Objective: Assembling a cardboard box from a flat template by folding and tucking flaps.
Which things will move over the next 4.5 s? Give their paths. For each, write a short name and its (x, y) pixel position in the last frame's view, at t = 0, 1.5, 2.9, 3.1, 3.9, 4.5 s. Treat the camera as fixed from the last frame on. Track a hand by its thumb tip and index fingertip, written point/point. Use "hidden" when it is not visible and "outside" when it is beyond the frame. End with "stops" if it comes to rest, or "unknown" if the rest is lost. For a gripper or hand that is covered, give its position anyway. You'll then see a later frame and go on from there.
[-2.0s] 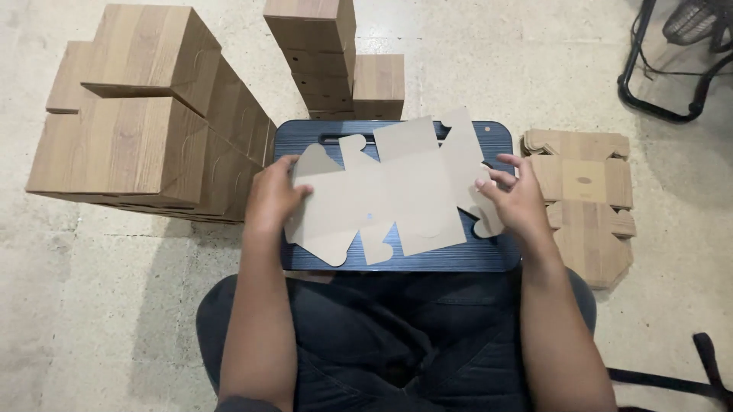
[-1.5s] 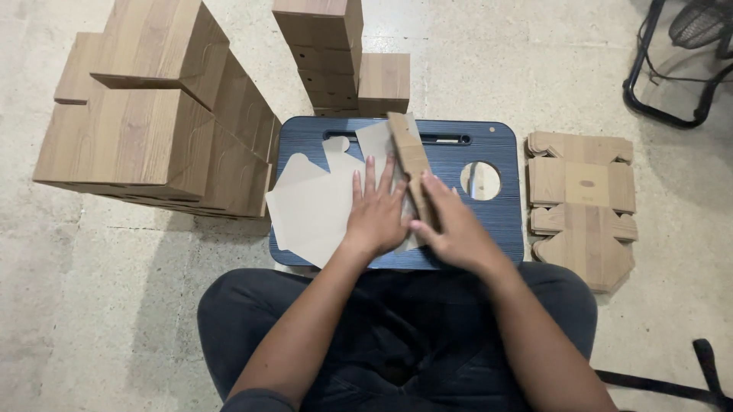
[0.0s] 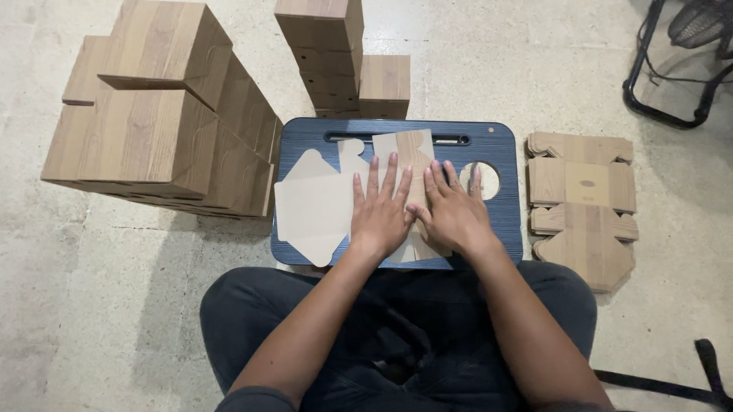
die-cut cardboard box template: (372, 200) (370, 202) (390, 195) stops
left hand: (419, 201)/(408, 170) (422, 192)/(394, 162) (382, 180)/(355, 158) (408, 208)/(387, 175) stops
right hand: (409, 203)/(426, 173) (425, 218)/(446, 183) (404, 235)/(416, 193) (406, 232)/(417, 194) (396, 217)/(414, 180) (401, 202)/(416, 171)

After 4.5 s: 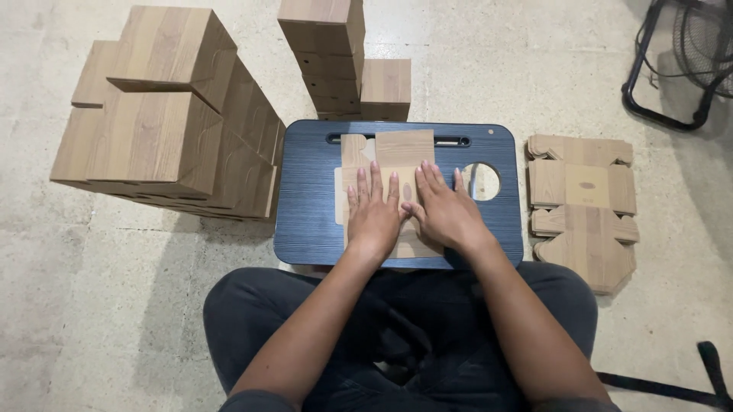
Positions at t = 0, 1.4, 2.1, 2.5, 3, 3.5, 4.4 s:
die-cut cardboard box template: (396, 195) (396, 189) (397, 190) (400, 189) (416, 194) (422, 193) (413, 186)
left hand: (411, 209)/(393, 176) (417, 190)/(382, 163) (394, 178)/(392, 210) (439, 189)/(441, 170) (358, 176)/(323, 165) (369, 157)/(379, 160) (414, 211)/(396, 180)
right hand: (402, 202)/(417, 172) (427, 219)/(433, 186) (423, 221)/(429, 187) (457, 183)/(434, 183) (477, 197)/(486, 194) (459, 202)/(474, 194) (419, 219)/(416, 185)

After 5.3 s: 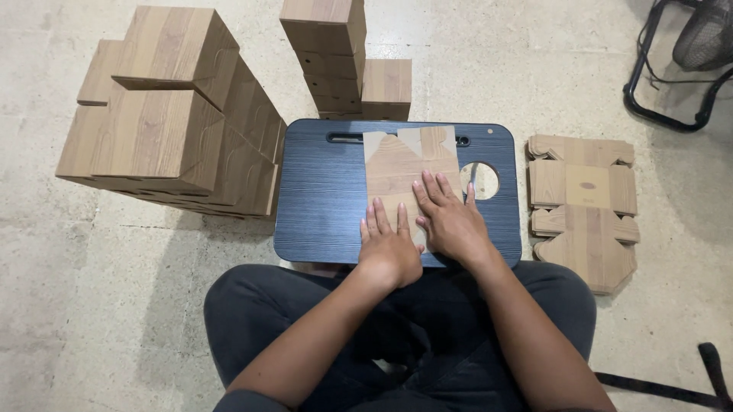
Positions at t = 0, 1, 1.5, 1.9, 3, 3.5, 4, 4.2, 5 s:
die-cut cardboard box template: (412, 185) (411, 186) (410, 186) (412, 186) (399, 190) (388, 189) (383, 193) (378, 194) (376, 194)
left hand: (421, 246)/(397, 207) (414, 230)/(398, 191) (428, 258)/(410, 215) (432, 232)/(394, 177) (381, 209)/(387, 177) (440, 226)/(435, 196) (445, 220)/(438, 211) (448, 209)/(444, 215) (437, 211)/(436, 219)
right hand: (418, 219)/(415, 185) (420, 221)/(414, 185) (421, 222)/(414, 185) (421, 227)/(429, 170) (505, 206)/(476, 182) (463, 207)/(470, 202) (451, 207)/(474, 179) (449, 205)/(473, 184) (454, 208)/(462, 223)

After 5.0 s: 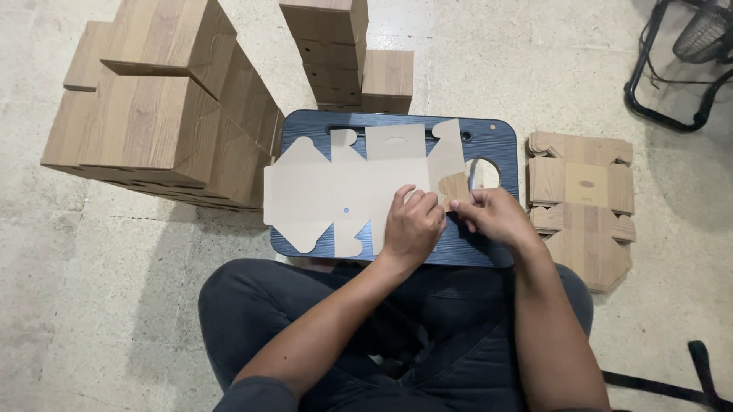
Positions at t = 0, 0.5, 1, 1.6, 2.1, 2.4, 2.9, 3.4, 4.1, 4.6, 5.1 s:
die-cut cardboard box template: (376, 189) (378, 189) (380, 188) (373, 180) (380, 178) (384, 177) (387, 175) (395, 171) (412, 167) stops
left hand: (437, 208)/(437, 216) (455, 222)/(435, 205) (421, 229)/(427, 195) (416, 195)/(408, 173) (416, 198)/(419, 196) (421, 198)/(423, 201) (414, 200)/(418, 202) (407, 202)/(409, 205) (418, 259)/(402, 175) (385, 211)/(381, 178) (397, 208)/(396, 196)
right hand: (455, 204)/(462, 220) (454, 193)/(458, 206) (462, 189)/(455, 185) (434, 197)/(443, 185) (437, 193)/(458, 173) (446, 190)/(467, 169) (447, 191)/(470, 167) (449, 188)/(474, 169) (470, 179)/(493, 157) (471, 176)/(486, 164) (474, 179)/(484, 169)

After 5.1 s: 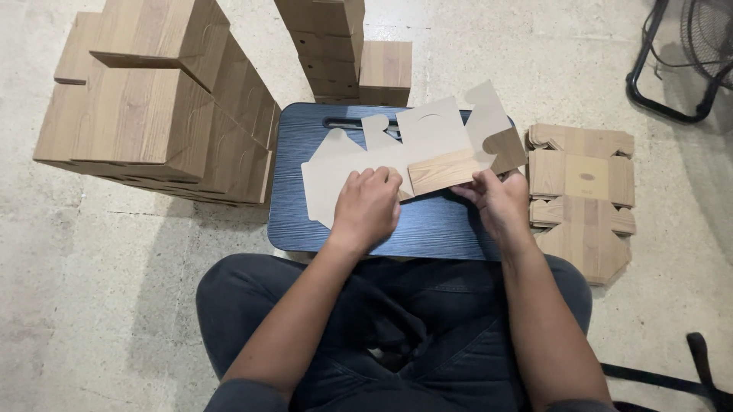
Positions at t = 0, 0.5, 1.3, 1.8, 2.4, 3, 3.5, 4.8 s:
die-cut cardboard box template: (415, 162) (417, 163) (432, 188) (426, 213) (388, 180) (381, 186) stops
left hand: (395, 201)/(394, 190) (393, 203)/(396, 199) (411, 184)/(400, 176) (394, 168)/(396, 161) (312, 141)/(319, 122) (315, 197)/(319, 190) (424, 239)/(423, 185) (422, 204)/(418, 180)
right hand: (473, 172)/(483, 162) (479, 169)/(494, 156) (505, 155)/(514, 139) (476, 159)/(477, 144) (462, 221)/(454, 181) (454, 220)/(462, 167) (458, 169)/(451, 167) (437, 213)/(456, 169)

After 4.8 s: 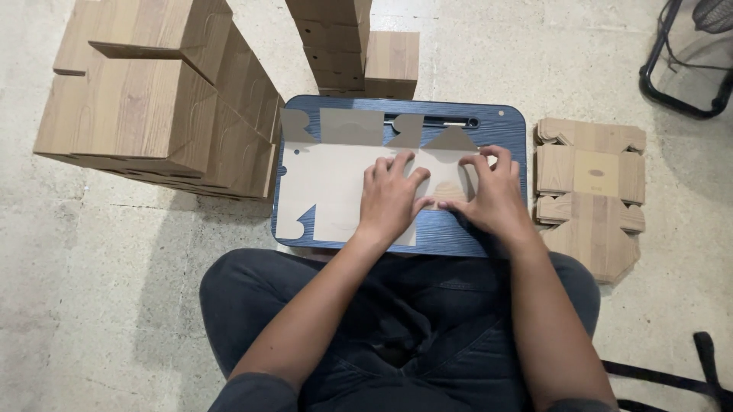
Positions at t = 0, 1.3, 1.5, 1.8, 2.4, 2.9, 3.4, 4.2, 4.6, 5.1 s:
die-cut cardboard box template: (384, 177) (386, 174) (392, 175) (392, 175) (391, 176) (391, 176) (392, 176) (420, 157) stops
left hand: (429, 200)/(425, 176) (418, 255)/(414, 179) (414, 236)/(415, 181) (411, 198)/(406, 181) (409, 199)/(402, 164) (398, 206)/(394, 163) (399, 211)/(398, 164) (403, 232)/(408, 184) (382, 190)/(384, 173) (384, 193)/(372, 155)
right hand: (444, 209)/(464, 165) (473, 196)/(474, 195) (475, 198)/(478, 197) (467, 204)/(461, 181) (428, 197)/(450, 164) (425, 199)/(445, 165) (460, 214)/(457, 200) (502, 182)/(497, 182) (474, 210)/(479, 168) (410, 190)/(435, 137)

